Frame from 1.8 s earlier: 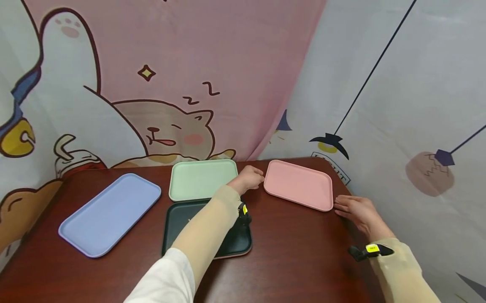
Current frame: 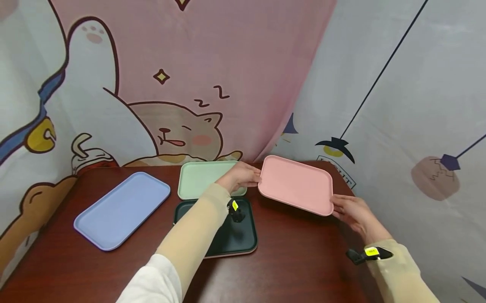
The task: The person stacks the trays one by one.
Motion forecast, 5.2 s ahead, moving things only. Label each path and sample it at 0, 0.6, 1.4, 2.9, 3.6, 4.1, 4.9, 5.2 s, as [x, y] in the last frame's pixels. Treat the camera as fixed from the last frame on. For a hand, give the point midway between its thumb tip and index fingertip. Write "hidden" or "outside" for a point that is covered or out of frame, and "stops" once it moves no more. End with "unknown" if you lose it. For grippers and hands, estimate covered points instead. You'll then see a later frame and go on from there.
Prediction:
pink plastic tray: [296, 185] [291, 182] [280, 179] [246, 191] [233, 199] [225, 204] [218, 209] [218, 211]
left hand: [268, 177] [261, 174] [246, 173] [209, 193] [194, 203] [187, 210] [179, 215] [179, 216]
right hand: [336, 197] [335, 193] [322, 189] [293, 193] [280, 199] [273, 204] [267, 207] [266, 209]

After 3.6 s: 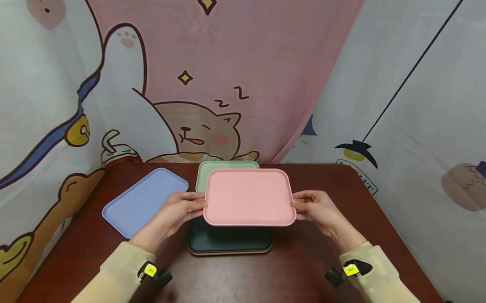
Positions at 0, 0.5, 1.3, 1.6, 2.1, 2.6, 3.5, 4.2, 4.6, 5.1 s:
pink plastic tray: [249, 197] [242, 202] [235, 206] [234, 208] [232, 211] [233, 213] [231, 218] stops
left hand: [212, 200] [205, 206] [197, 211] [197, 211] [195, 215] [196, 217] [195, 220] stops
right hand: [296, 200] [289, 204] [282, 207] [281, 209] [280, 212] [279, 214] [276, 220] [274, 222] stops

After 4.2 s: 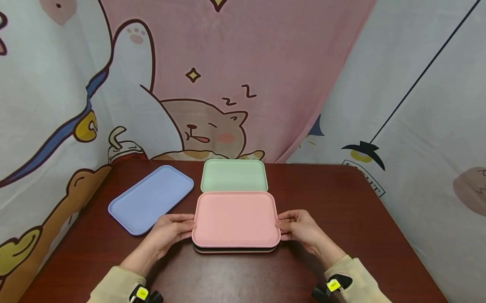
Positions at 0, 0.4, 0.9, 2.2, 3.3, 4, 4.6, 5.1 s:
left hand: [201, 221] [201, 222] [200, 222] [200, 224] [194, 222] [178, 217] [159, 212] [143, 215]
right hand: [280, 222] [280, 224] [279, 224] [280, 225] [286, 222] [286, 199] [273, 182] [244, 173]

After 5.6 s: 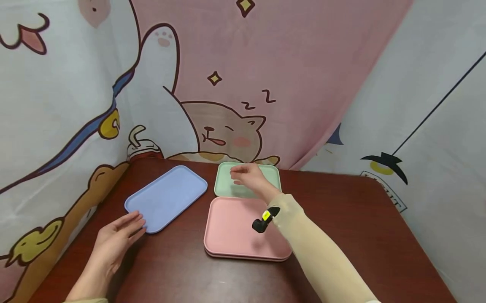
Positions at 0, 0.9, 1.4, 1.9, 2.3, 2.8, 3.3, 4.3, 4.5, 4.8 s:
blue plastic tray: [166, 199] [166, 199] [165, 198] [166, 198] [167, 200] [164, 202] [169, 205] [194, 208] [199, 208] [208, 209]
left hand: [146, 217] [139, 218] [137, 219] [139, 219] [139, 219] [132, 222] [136, 220] [154, 216] [159, 214] [167, 211]
right hand: [235, 172] [208, 174] [206, 176] [205, 177] [208, 177] [205, 179] [211, 186] [241, 197] [247, 198] [257, 203]

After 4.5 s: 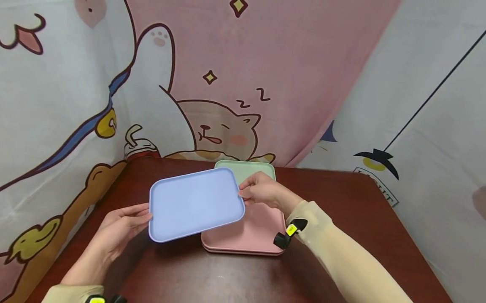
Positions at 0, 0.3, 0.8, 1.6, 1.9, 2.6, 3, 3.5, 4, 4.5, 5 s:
blue plastic tray: [196, 205] [204, 205] [222, 204] [240, 208] [242, 209] [245, 210] [245, 211] [245, 214] [246, 218] stops
left hand: [156, 211] [164, 208] [183, 204] [202, 204] [204, 203] [206, 204] [207, 206] [208, 208] [210, 212] stops
right hand: [243, 195] [253, 199] [271, 203] [289, 211] [292, 212] [294, 215] [294, 216] [294, 217] [293, 222] [291, 223] [290, 224]

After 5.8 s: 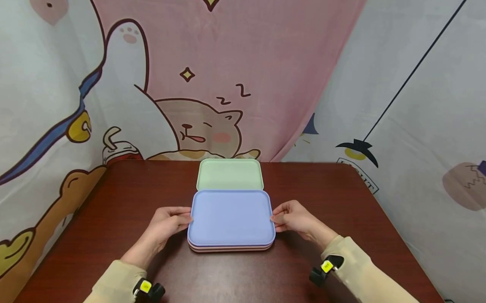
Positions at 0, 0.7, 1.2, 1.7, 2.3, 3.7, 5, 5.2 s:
left hand: [197, 216] [196, 216] [196, 216] [197, 216] [197, 219] [193, 211] [198, 177] [198, 176]
right hand: [275, 219] [275, 219] [276, 219] [276, 219] [276, 219] [279, 210] [274, 178] [271, 177]

